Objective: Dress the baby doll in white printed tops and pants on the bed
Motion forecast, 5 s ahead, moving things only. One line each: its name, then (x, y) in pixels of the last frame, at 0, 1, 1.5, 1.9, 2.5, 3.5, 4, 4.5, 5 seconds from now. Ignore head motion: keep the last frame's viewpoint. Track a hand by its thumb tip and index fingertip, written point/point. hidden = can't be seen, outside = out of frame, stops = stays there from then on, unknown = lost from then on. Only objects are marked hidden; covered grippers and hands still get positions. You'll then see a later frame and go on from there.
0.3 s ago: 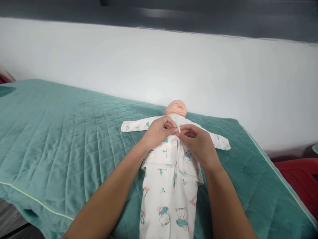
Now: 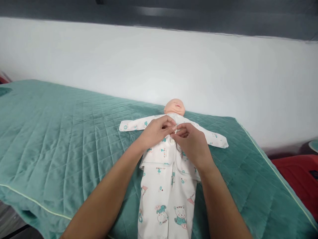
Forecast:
left hand: (177, 128)/(176, 128) (173, 136)/(171, 139) (173, 145)/(170, 146) (177, 144)/(176, 144) (179, 144)/(174, 145) (164, 153)/(166, 149) (142, 167)/(144, 165) (139, 176)/(141, 177) (126, 130)/(129, 120)
right hand: (173, 134)/(176, 130) (172, 149)/(181, 147) (180, 148)/(184, 154) (180, 140)/(180, 148) (177, 143)/(178, 144) (186, 133)/(188, 136) (195, 177)/(194, 169) (197, 189)/(193, 189) (224, 142)/(228, 139)

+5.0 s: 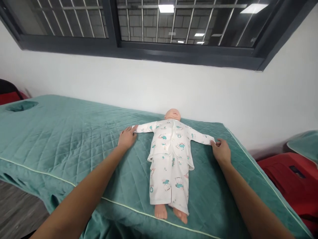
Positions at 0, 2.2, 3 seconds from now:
baby doll: (171, 153) (173, 143) (172, 145)
white printed baby top: (172, 137) (174, 130) (174, 132)
white printed baby pants: (169, 180) (172, 166) (171, 166)
left hand: (135, 133)/(137, 125) (157, 140)/(156, 132) (153, 154)/(155, 153)
right hand: (212, 140)/(216, 138) (190, 143)/(191, 139) (191, 163)/(189, 159)

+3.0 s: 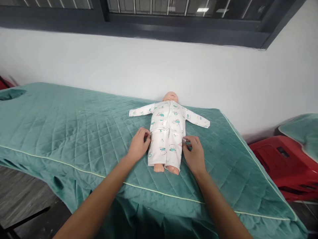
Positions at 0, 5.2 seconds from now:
left hand: (148, 138)/(150, 137) outside

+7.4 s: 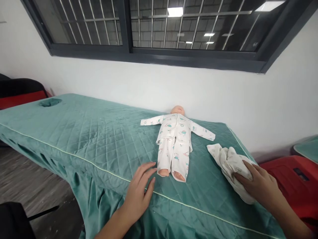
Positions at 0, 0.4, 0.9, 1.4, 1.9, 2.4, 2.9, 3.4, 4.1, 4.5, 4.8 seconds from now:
crumpled cream baby garment: (235, 169) (244, 175) stops
left hand: (153, 179)/(158, 168) (163, 176)/(166, 163) (161, 174)/(160, 170) (155, 170)/(156, 169) (159, 172)/(159, 168) (159, 174)/(161, 168) (158, 139)/(161, 137) (177, 116)/(179, 115) (177, 117)/(180, 114) (177, 118)/(179, 118) (177, 118)/(180, 119)
right hand: (232, 170)/(238, 165) (204, 162)/(206, 150) (169, 170)/(164, 168) (165, 172)/(161, 170) (161, 168)/(158, 169) (163, 172)/(161, 170) (186, 140)/(185, 140) (179, 118)/(179, 115) (178, 119)/(177, 116) (178, 122)/(180, 118) (179, 126)/(179, 122)

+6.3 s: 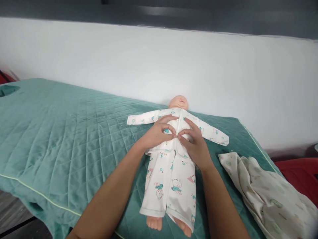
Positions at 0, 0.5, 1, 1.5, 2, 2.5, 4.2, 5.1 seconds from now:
white printed baby top: (176, 131) (176, 132) (176, 132) (176, 132) (176, 132) (176, 132) (198, 133) (195, 126)
left hand: (176, 135)/(176, 137) (177, 134)/(175, 137) (177, 133)/(174, 137) (176, 134)/(177, 134) (177, 134)/(177, 136) (175, 129)/(173, 130) unknown
right hand: (179, 135)/(178, 136) (179, 135)/(178, 136) (179, 135)/(177, 138) (180, 135)/(177, 136) (176, 135)/(178, 136) (183, 132)/(185, 134) (224, 132)/(226, 132) (197, 134)/(192, 124)

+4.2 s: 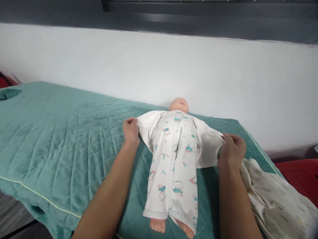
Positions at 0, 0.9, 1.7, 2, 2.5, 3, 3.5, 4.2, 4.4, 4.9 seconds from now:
baby doll: (175, 149) (175, 149) (175, 149) (175, 149) (175, 149) (175, 149) (179, 152) (183, 153) stops
white printed baby top: (199, 135) (195, 128) (154, 137) (153, 138) (152, 134) (153, 135) (153, 136) stops
white printed baby pants: (174, 169) (174, 169) (174, 169) (174, 169) (174, 169) (174, 169) (179, 173) (181, 173) (181, 173) (179, 175)
right hand: (224, 134)/(226, 135) (198, 137)/(193, 127) (195, 131)/(195, 122) (198, 125)/(196, 119) (197, 129)/(198, 122) (159, 118)/(157, 111) (157, 120)/(156, 116) (167, 115)/(165, 112) (167, 115)/(165, 112) (159, 119)/(158, 117)

